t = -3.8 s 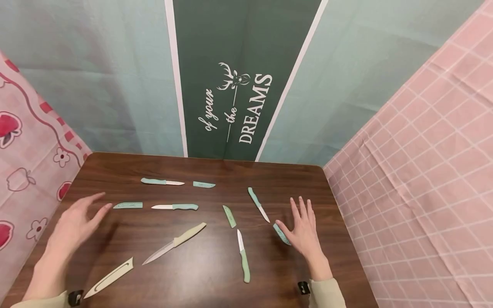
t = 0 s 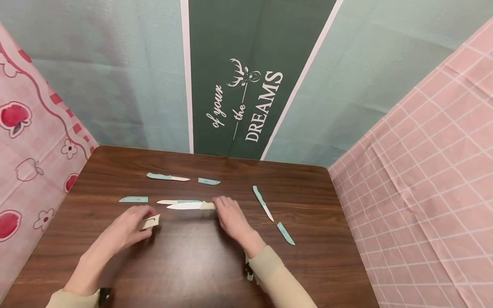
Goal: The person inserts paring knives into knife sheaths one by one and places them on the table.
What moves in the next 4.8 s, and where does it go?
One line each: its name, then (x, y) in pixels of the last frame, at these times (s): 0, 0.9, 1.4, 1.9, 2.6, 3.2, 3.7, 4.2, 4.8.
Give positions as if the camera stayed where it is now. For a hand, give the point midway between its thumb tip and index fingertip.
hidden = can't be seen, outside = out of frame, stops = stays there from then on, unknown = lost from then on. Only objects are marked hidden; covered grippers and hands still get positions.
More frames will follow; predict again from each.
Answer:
cream-handled paring knife: (203, 205) (212, 194) (212, 194) (214, 193) (213, 193) (213, 194) (212, 195) stops
cream knife sheath: (141, 225) (154, 193) (156, 193) (157, 192) (156, 191) (157, 192) (160, 193) (165, 195) (169, 196)
left hand: (154, 225) (167, 194) (170, 194) (171, 193) (170, 192) (173, 191) (174, 194) (179, 197) (184, 198)
right hand: (218, 206) (225, 196) (225, 196) (227, 195) (226, 195) (227, 196) (225, 196) stops

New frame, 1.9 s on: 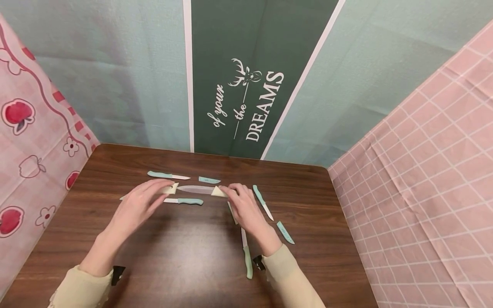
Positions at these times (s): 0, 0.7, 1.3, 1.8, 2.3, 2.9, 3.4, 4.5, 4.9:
cream-handled paring knife: (214, 192) (214, 191) (214, 193) (212, 194) (211, 194) (209, 196) (209, 197) stops
cream knife sheath: (158, 190) (157, 189) (159, 190) (161, 191) (167, 193) (171, 194) (174, 196) (178, 199) (177, 199)
left hand: (172, 191) (171, 190) (174, 190) (175, 193) (180, 195) (184, 196) (188, 197) (191, 201) (191, 200)
right hand: (227, 194) (227, 194) (227, 195) (226, 195) (225, 196) (224, 198) (223, 198) stops

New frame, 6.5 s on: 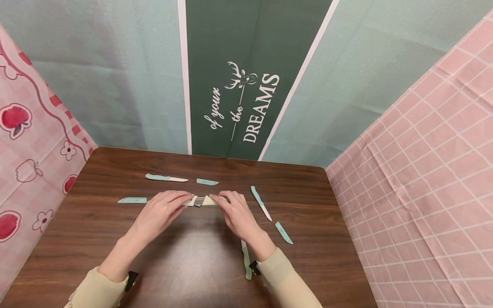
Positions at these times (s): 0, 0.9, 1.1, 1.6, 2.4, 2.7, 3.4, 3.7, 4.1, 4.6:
cream-handled paring knife: (205, 201) (205, 201) (204, 202) (202, 205) (196, 214) (193, 219) (190, 225) stops
cream knife sheath: (177, 201) (182, 201) (183, 202) (182, 205) (176, 215) (173, 220) (170, 226) stops
left hand: (191, 203) (194, 203) (195, 205) (195, 208) (188, 216) (186, 220) (183, 227) stops
right hand: (218, 202) (218, 202) (216, 203) (214, 207) (208, 216) (207, 221) (203, 228) stops

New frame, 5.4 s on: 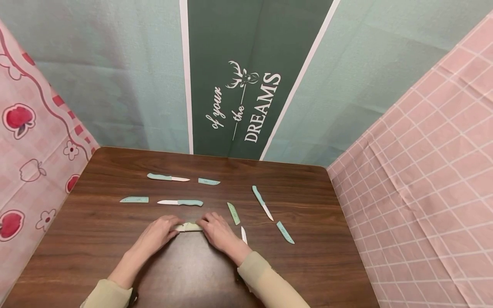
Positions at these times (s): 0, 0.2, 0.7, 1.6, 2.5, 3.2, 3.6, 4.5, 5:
green-handled paring knife: (245, 240) (245, 240) (245, 240) (245, 240) (245, 240) (245, 240) (253, 248) (254, 247) (255, 241)
left hand: (183, 230) (182, 229) (182, 229) (188, 226) (216, 219) (235, 219) (239, 216) (238, 218) (233, 220)
right hand: (202, 228) (203, 228) (208, 227) (241, 218) (255, 249) (257, 260) (256, 261) (258, 260) (260, 255)

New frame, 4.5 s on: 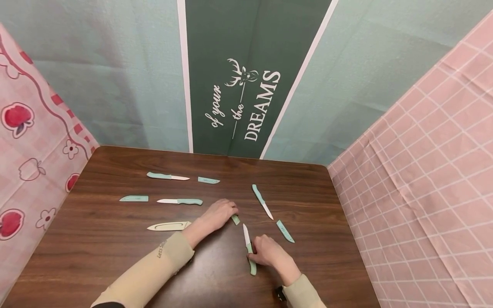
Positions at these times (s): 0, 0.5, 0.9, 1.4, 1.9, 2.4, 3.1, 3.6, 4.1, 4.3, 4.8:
green-handled paring knife: (250, 249) (252, 242) (253, 238) (256, 227) (260, 216) (263, 212) (264, 208) (259, 207) stops
green knife sheath: (233, 214) (228, 217) (224, 218) (224, 217) (222, 208) (219, 203) (218, 199) (221, 194) stops
left hand: (238, 217) (233, 219) (227, 218) (228, 218) (230, 210) (227, 202) (226, 203) (228, 198) stops
right hand: (258, 259) (260, 254) (262, 247) (263, 233) (266, 219) (268, 215) (271, 210) (267, 208) stops

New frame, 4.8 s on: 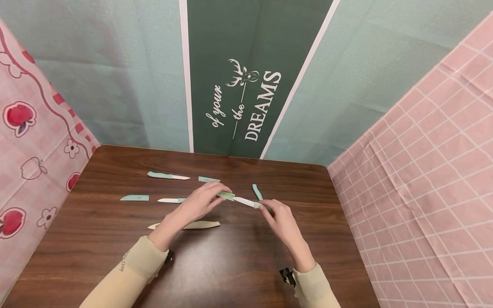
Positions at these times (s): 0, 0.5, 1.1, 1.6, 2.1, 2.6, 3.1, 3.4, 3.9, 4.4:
green knife sheath: (224, 195) (225, 196) (224, 198) (227, 199) (228, 199) (227, 198) (231, 200) (232, 202) (235, 204) (235, 205)

